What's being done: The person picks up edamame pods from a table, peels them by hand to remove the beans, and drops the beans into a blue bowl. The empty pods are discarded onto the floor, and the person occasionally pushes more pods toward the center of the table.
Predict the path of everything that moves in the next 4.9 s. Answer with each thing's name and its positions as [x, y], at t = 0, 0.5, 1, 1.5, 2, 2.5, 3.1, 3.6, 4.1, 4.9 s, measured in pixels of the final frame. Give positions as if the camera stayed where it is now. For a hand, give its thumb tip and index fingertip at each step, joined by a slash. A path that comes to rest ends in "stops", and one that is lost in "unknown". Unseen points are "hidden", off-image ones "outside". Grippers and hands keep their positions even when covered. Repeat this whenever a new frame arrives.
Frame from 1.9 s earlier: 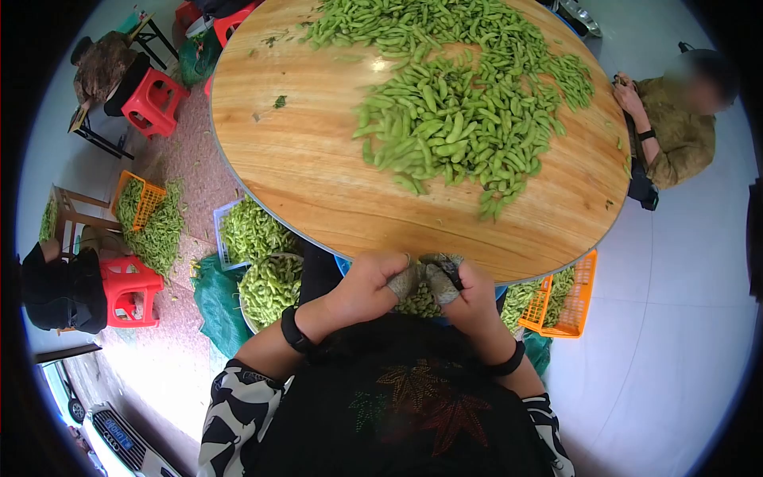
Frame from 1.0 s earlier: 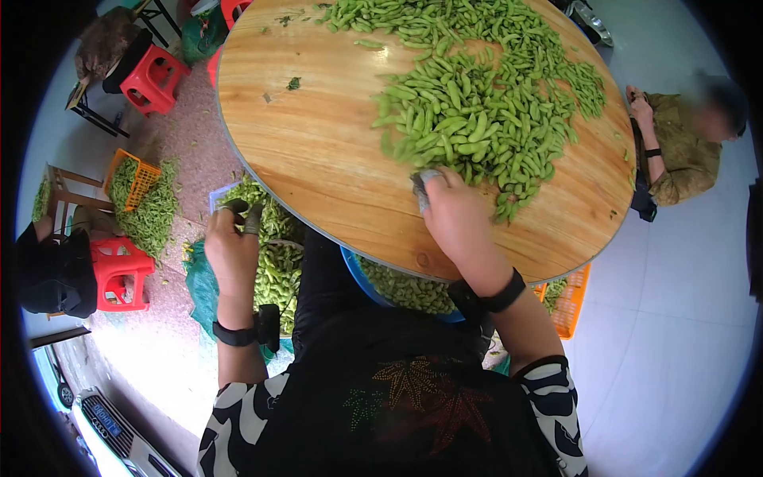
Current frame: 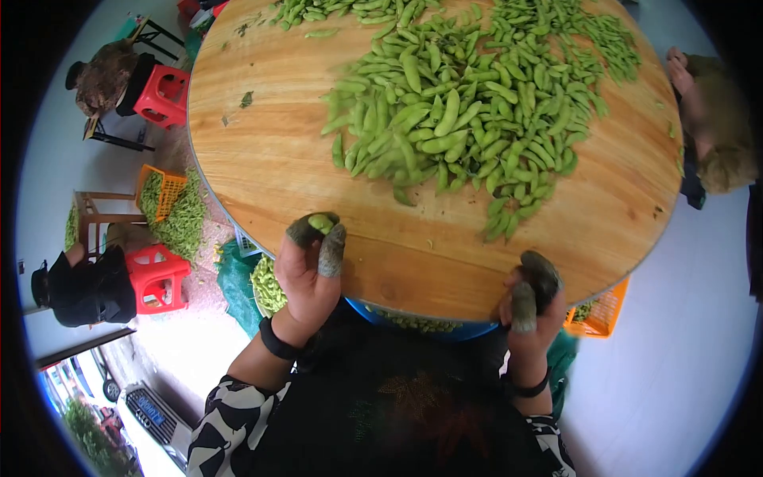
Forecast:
green edamame pod: [321, 223] [306, 237] [320, 231] [413, 307] [410, 335] [438, 346] [471, 239] [435, 315] hidden hidden
left hand: [336, 238]/[326, 220] [326, 245]/[316, 225] [336, 245]/[325, 222] [402, 328]/[407, 309] [399, 349]/[399, 334] [423, 367]/[436, 349] [451, 257]/[454, 247] [411, 325]/[404, 315] [399, 374]/[403, 381] [396, 384]/[396, 383]
right hand: [512, 291]/[528, 258] [531, 287]/[519, 260] [569, 262]/[536, 242] [424, 351]/[419, 305] [416, 362]/[409, 324] [445, 366]/[434, 328] [484, 262]/[471, 219] [444, 346]/[432, 307] [410, 371]/[425, 347] [405, 366]/[414, 353]

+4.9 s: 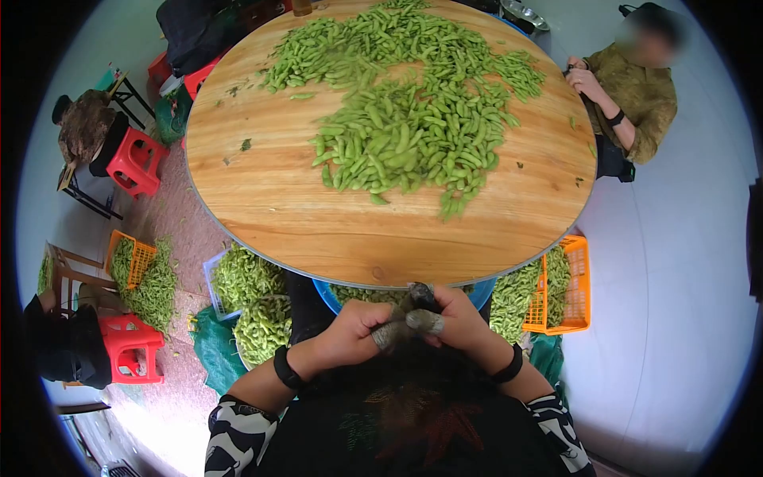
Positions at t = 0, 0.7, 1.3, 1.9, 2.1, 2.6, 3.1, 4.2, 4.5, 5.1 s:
green edamame pod: hidden hidden [395, 260] [403, 272] [398, 268] [396, 273] [393, 277] [402, 298] [401, 302] [398, 311]
left hand: [404, 331]/[404, 332] [275, 315]/[257, 319] [382, 289]/[392, 271] [395, 293]/[398, 281] [388, 285]/[397, 281] [388, 292]/[389, 277] [379, 285]/[390, 290] [399, 311]/[402, 308] [398, 323]/[401, 316] [394, 323]/[398, 329]
right hand: [408, 312]/[411, 309] [378, 177]/[392, 166] [421, 285]/[415, 258] [418, 293]/[399, 266] [417, 294]/[402, 268] [409, 289]/[392, 272] [417, 292]/[402, 282] [482, 307]/[487, 295] [411, 316]/[415, 312] [408, 319]/[407, 303]

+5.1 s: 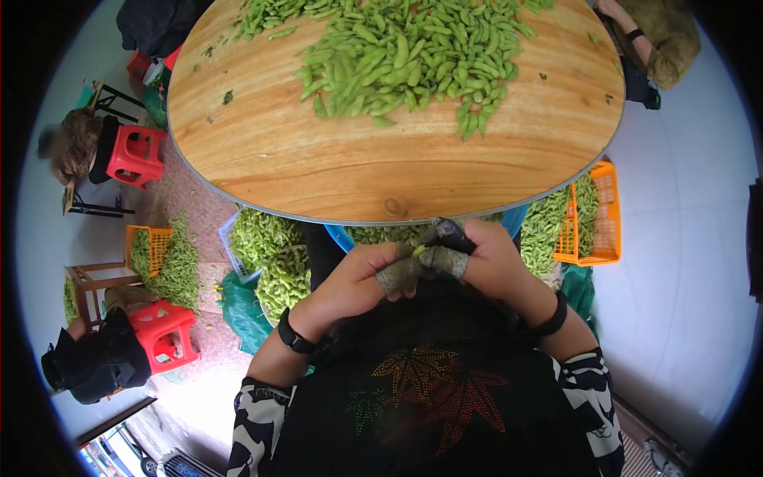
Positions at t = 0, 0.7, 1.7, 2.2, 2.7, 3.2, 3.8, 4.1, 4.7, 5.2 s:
green edamame pod: [418, 252] [407, 246] [424, 247] [420, 244] [416, 242] [413, 233] [403, 241] [410, 246] [400, 240] [379, 240]
left hand: [415, 267]/[420, 273] [407, 264]/[416, 274] [419, 266]/[421, 277] [412, 267]/[416, 267] [406, 258]/[403, 268] [403, 260]/[403, 258] [382, 227]/[399, 250] [396, 244]/[404, 261] [383, 238]/[395, 243] [365, 237]/[376, 254]
right hand: [431, 261]/[429, 241] [427, 253]/[422, 255] [430, 247]/[426, 249] [436, 249]/[437, 226] [430, 256]/[432, 236] [416, 250]/[414, 254] [406, 256]/[408, 238] [411, 265]/[414, 239] [431, 247]/[429, 228] [431, 257]/[430, 245]

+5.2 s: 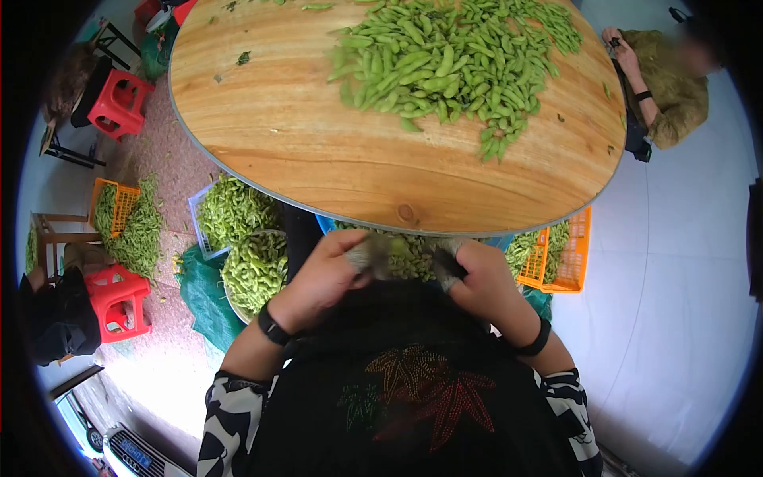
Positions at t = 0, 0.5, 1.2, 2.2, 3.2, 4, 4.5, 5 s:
green edamame pod: hidden hidden [407, 199] [427, 230] [428, 265] [416, 254] hidden hidden
green edamame pod: hidden hidden hidden hidden hidden hidden [460, 118] [445, 198]
left hand: [382, 241]/[388, 260] [283, 265]/[264, 258] [402, 223]/[411, 207] [423, 257]/[423, 241] [420, 269]/[423, 286] [401, 264]/[399, 268] [323, 264]/[305, 260] [433, 232]/[441, 220]
right hand: [439, 270]/[439, 258] [446, 129]/[457, 117] [450, 241]/[440, 214] [451, 256]/[435, 250] [435, 276]/[434, 265] [435, 266]/[444, 251] [468, 139]/[484, 136] [476, 226]/[467, 199]

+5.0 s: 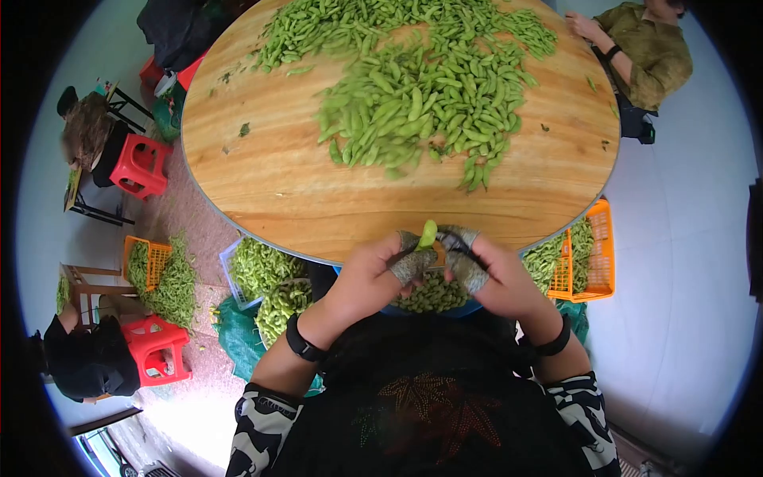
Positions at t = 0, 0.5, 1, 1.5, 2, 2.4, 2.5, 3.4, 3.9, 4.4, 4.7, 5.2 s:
green edamame pod: [428, 235] [424, 248] [430, 264] [429, 261] [419, 297] hidden hidden hidden hidden hidden hidden hidden
green edamame pod: hidden hidden hidden hidden hidden hidden hidden [443, 210] [415, 246] [423, 265] [428, 272] [425, 275]
left hand: [420, 268]/[427, 256] [422, 280]/[425, 265] [426, 283]/[425, 280] [422, 282]/[429, 287] [398, 321]/[407, 309] [404, 316]/[402, 313] [411, 322]/[409, 318] [406, 269]/[414, 264] [406, 268]/[419, 256] [412, 284]/[411, 274] [421, 295]/[426, 296] [416, 300]/[426, 301]
right hand: [456, 257]/[445, 233] [457, 289]/[435, 266] [459, 284]/[431, 268] [455, 279]/[437, 261] [438, 301]/[448, 285] [415, 303]/[420, 279] [416, 305]/[419, 286] [464, 240]/[468, 219] [438, 282]/[424, 253] [438, 287]/[417, 269] [447, 287]/[423, 272] [447, 288]/[443, 255]

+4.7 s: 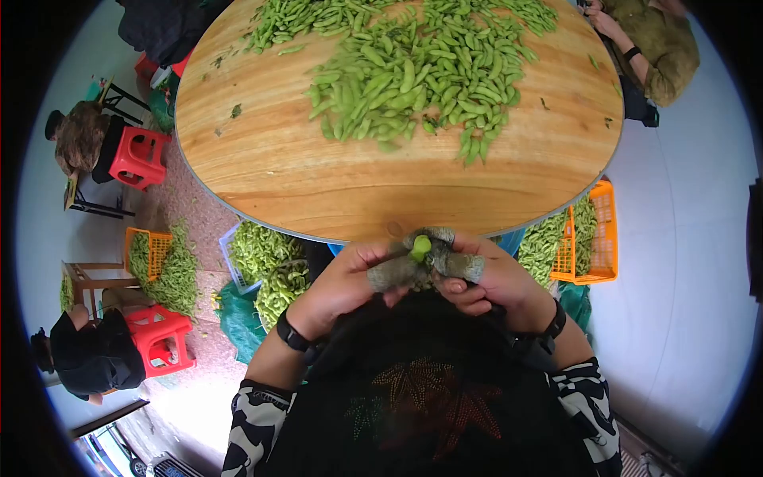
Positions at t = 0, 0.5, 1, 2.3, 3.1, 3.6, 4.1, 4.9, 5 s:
green edamame pod: hidden hidden hidden hidden [416, 220] [418, 221] [414, 237] [414, 257] [416, 255]
left hand: [413, 271]/[419, 273] [409, 277]/[420, 278] [399, 289]/[417, 290] [276, 298]/[265, 273] [401, 250]/[409, 245] [414, 251]/[418, 237] [415, 256]/[409, 247] [396, 295]/[408, 291] [398, 301]/[406, 291]
right hand: [441, 263]/[416, 248] [441, 264]/[437, 229] [418, 279]/[427, 251] [409, 90]/[425, 79] [442, 250]/[439, 212] [443, 262]/[423, 234] [434, 260]/[413, 239] [427, 271]/[430, 248] [425, 275]/[430, 250]

